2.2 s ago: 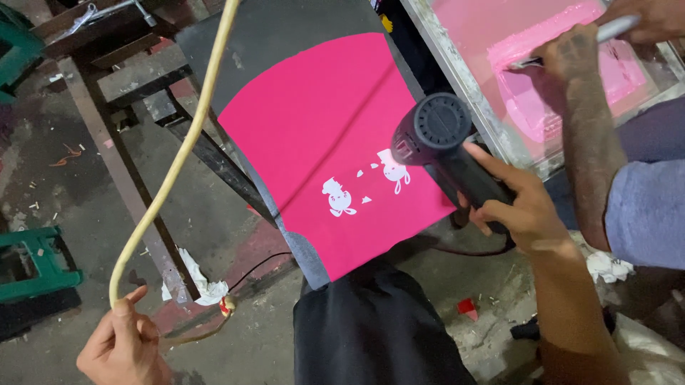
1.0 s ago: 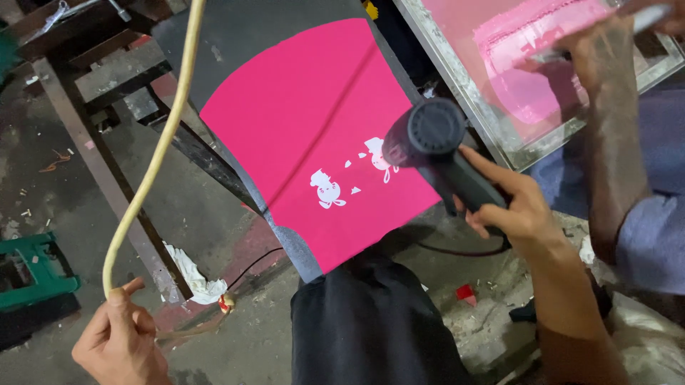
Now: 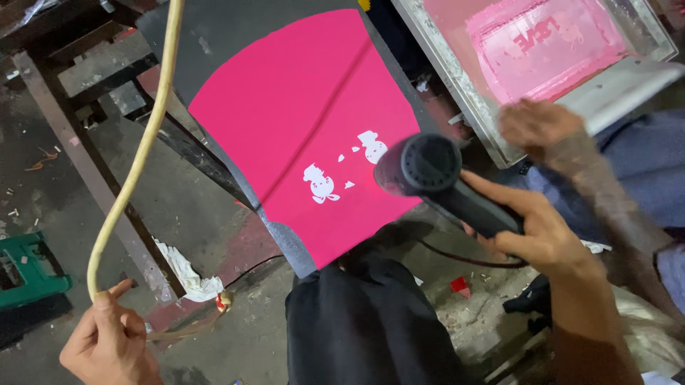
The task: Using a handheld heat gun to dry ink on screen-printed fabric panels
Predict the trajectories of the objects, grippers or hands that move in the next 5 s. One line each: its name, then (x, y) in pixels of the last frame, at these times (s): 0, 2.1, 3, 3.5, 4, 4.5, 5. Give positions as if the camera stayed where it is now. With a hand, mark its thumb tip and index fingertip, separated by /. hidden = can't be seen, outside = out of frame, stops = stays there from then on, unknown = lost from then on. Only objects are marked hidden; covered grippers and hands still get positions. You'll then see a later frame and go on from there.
dark grey heat gun with black cord: (439, 182) outside outside outside outside outside outside
yellow power cable: (144, 148) outside outside outside outside outside outside
left hand: (103, 291)/(142, 319) outside outside outside outside outside outside
right hand: (497, 242)/(462, 172) outside outside outside outside outside outside

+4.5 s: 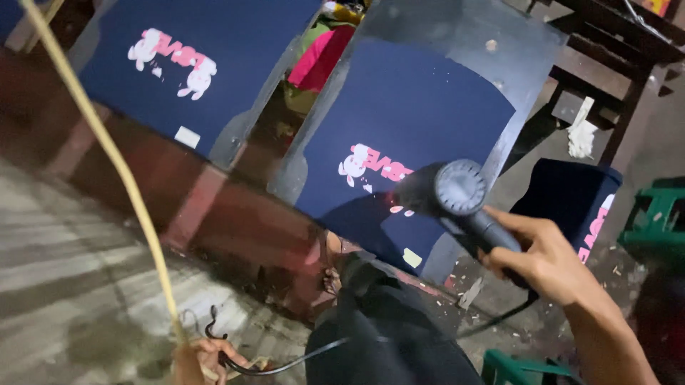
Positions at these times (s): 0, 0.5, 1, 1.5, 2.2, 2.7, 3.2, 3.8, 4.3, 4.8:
dark grey heat gun with black cord: (455, 205) (484, 199) (449, 179) (436, 163) (389, 162) (403, 200) (335, 82) (178, 43) (166, 21) (170, 33)
yellow power cable: (121, 171) (132, 117) (146, 104) (129, 122) (127, 135) (137, 103) (93, 63) (39, 7) outside outside
left hand: (186, 337)/(210, 358) (198, 310)/(187, 313) (174, 258)/(207, 276) (168, 268)/(202, 284) (167, 276)/(202, 286) (176, 266)/(204, 274) (112, 230)/(140, 230) unknown
right hand: (489, 261)/(464, 217) (501, 250)/(493, 205) (474, 236)/(459, 198) (454, 216)/(439, 182) (418, 211)/(404, 165) (439, 241)/(419, 196) (352, 163)/(349, 91) (184, 94)/(207, 46) (154, 82)/(191, 35) (157, 87)/(194, 42)

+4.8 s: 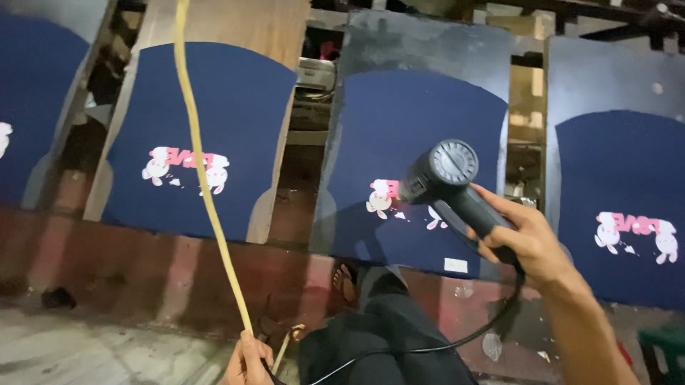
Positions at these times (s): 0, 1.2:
dark grey heat gun with black cord: (449, 184) (437, 227)
left hand: (243, 330)/(267, 359) (245, 315)/(265, 341)
right hand: (485, 240)/(466, 183) (481, 284)/(457, 226)

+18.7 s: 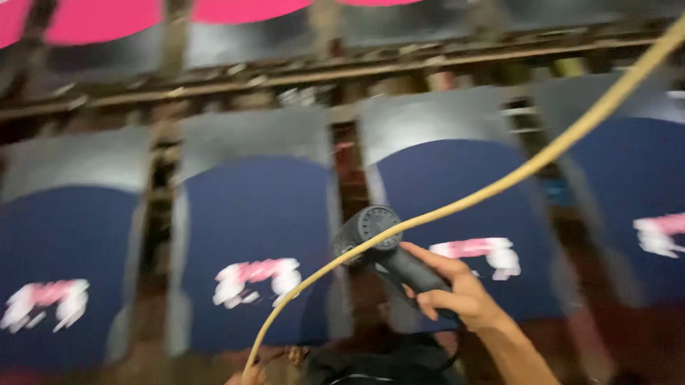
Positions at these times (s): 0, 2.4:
dark grey heat gun with black cord: (380, 248) outside
right hand: (419, 302)/(401, 247) outside

